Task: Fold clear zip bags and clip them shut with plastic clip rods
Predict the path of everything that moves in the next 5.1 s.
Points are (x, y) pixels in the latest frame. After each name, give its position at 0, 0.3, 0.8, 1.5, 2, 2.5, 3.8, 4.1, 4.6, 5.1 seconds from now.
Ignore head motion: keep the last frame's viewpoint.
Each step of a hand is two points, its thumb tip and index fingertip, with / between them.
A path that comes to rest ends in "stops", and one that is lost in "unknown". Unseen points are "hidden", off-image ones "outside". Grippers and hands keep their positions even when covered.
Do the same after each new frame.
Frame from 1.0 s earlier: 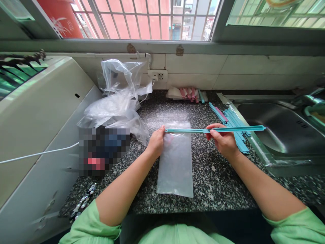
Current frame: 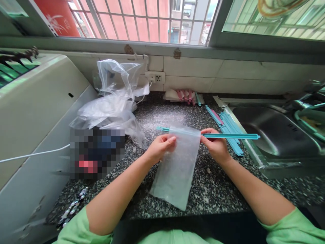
teal plastic clip rod: (202, 136) (201, 136) (197, 136) (199, 136) (181, 135) (177, 137) (181, 142) (181, 143) (191, 126) (190, 129)
small narrow clear zip bag: (177, 167) (177, 163) (177, 161) (178, 161) (179, 165) (180, 165) (173, 171) (173, 170) (182, 149) (184, 155)
left hand: (179, 138)/(176, 142) (177, 135)/(172, 142) (173, 135)/(168, 140) (173, 135)/(168, 142) (176, 138)/(175, 142) (179, 141)/(171, 149) (177, 138)/(173, 141) (177, 137)/(171, 143) (181, 146)/(173, 153) (185, 152)/(171, 159)
right hand: (198, 135)/(200, 134) (196, 138)/(198, 136) (197, 139)/(200, 133) (199, 139)/(200, 132) (199, 140)/(196, 135) (197, 141)/(192, 137) (190, 147)/(192, 149) (189, 148)/(192, 150) (199, 136)/(202, 138) (201, 137)/(202, 137)

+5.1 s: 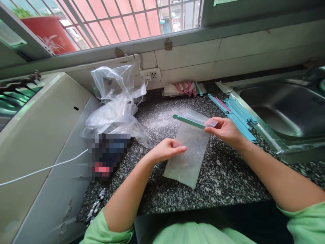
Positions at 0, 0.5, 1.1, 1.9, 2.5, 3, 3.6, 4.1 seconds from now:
teal plastic clip rod: (191, 122) (183, 135) (172, 125) (181, 131) (185, 124) (200, 86) (202, 86) (197, 84)
small narrow clear zip bag: (188, 149) (185, 166) (181, 150) (177, 165) (181, 152) (184, 97) (184, 83) (180, 85)
left hand: (188, 147)/(176, 155) (186, 138)/(184, 143) (171, 129)/(172, 129) (180, 133)/(179, 137) (180, 138)/(180, 139) (169, 103)/(168, 103) (170, 92)/(171, 90) (170, 97)/(169, 94)
right hand: (203, 129)/(206, 128) (196, 139)/(200, 138) (192, 140)/(195, 144) (195, 136)/(195, 132) (197, 129)/(198, 128) (203, 96)/(206, 97) (201, 87)/(204, 89) (197, 87)/(198, 91)

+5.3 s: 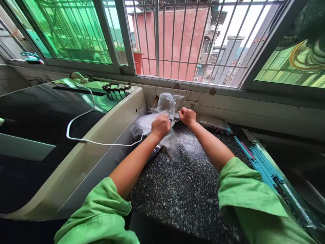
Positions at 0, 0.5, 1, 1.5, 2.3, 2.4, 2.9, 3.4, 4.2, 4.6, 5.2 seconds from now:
large clear zip bag: (168, 106) (172, 99) (213, 148) (226, 160) (221, 156) (221, 155) (224, 149) (227, 152) (229, 187) (227, 193) (227, 191)
left hand: (169, 121)/(169, 118) (147, 104)/(146, 100) (188, 136)/(190, 125) (205, 156)/(210, 156) (205, 162)/(202, 163) (205, 162)/(201, 163) (198, 152)/(197, 150) (199, 154)/(201, 152) (212, 216)/(207, 215) (201, 157)/(199, 154) (206, 157)/(200, 162)
right hand: (179, 111)/(181, 113) (181, 100)/(181, 102) (240, 142)/(235, 142) (250, 160)/(245, 155) (238, 164)/(239, 169) (240, 162)/(240, 168) (252, 157)/(251, 161) (262, 162)/(260, 169) (236, 159)/(236, 159) (243, 158)/(242, 160) (250, 157)/(246, 161)

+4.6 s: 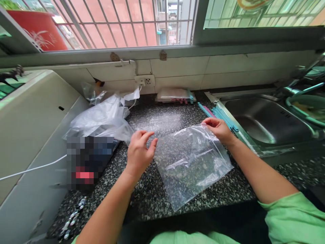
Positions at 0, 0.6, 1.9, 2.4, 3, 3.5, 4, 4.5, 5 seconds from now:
large clear zip bag: (192, 164) (189, 164) (179, 180) (180, 172) (187, 174) (183, 163) (195, 171) (181, 145) (173, 131)
left hand: (158, 140)/(157, 137) (160, 140)/(158, 146) (167, 146)/(164, 150) (158, 139)/(157, 144) (162, 140)/(158, 145) (158, 137)/(154, 141) (168, 153)/(168, 154) (159, 141)/(157, 143) (148, 134)/(148, 137)
right hand: (201, 125)/(202, 126) (205, 122)/(204, 126) (196, 141)/(191, 148) (196, 137)/(197, 136) (196, 134)/(198, 135) (196, 130)/(198, 131) (193, 135)/(195, 137) (200, 123)/(201, 122) (195, 133)/(198, 135)

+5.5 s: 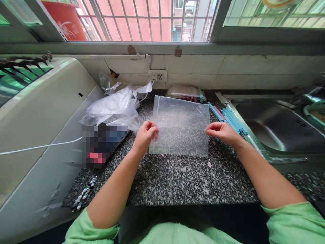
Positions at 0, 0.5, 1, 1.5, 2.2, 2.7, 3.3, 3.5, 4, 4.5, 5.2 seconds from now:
large clear zip bag: (180, 127) (182, 145) (188, 165) (194, 151) (190, 175) (192, 183) (186, 184) (186, 186) (186, 185) (186, 184) (183, 179)
left hand: (160, 127)/(155, 129) (169, 134)/(162, 137) (173, 144)/(170, 145) (169, 134)/(166, 137) (173, 138)/(170, 140) (180, 142)/(175, 144) (180, 142)/(176, 144) (181, 142)/(176, 145) (183, 144)/(177, 147) (179, 142)/(180, 134) (177, 142)/(176, 145)
right hand: (205, 132)/(207, 133) (208, 129)/(209, 130) (199, 137)/(201, 138) (210, 127)/(210, 126) (196, 143)/(197, 145) (189, 146)/(191, 149) (188, 146)/(189, 148) (187, 146)/(188, 149) (188, 146)/(188, 149) (188, 146)/(188, 149) (191, 144)/(191, 146)

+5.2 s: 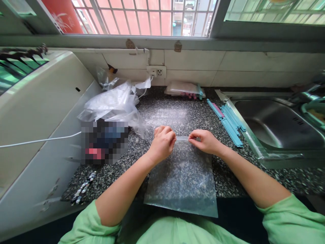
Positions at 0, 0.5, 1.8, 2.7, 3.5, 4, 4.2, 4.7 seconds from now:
large clear zip bag: (181, 174) (182, 174) (178, 160) (180, 159) (179, 157) (181, 158) (178, 159) (180, 155)
left hand: (176, 138)/(175, 140) (177, 139)/(178, 141) (165, 131)/(164, 133) (161, 129)/(161, 131) (162, 128)/(160, 128) (164, 128)/(161, 129) (163, 128)/(161, 129) (165, 130)/(164, 131)
right hand: (190, 140)/(189, 142) (188, 139)/(189, 141) (202, 130)/(202, 133) (202, 131)/(202, 132) (200, 133)/(200, 134) (200, 132)/(201, 135) (199, 133)/(199, 135) (201, 130)/(201, 133)

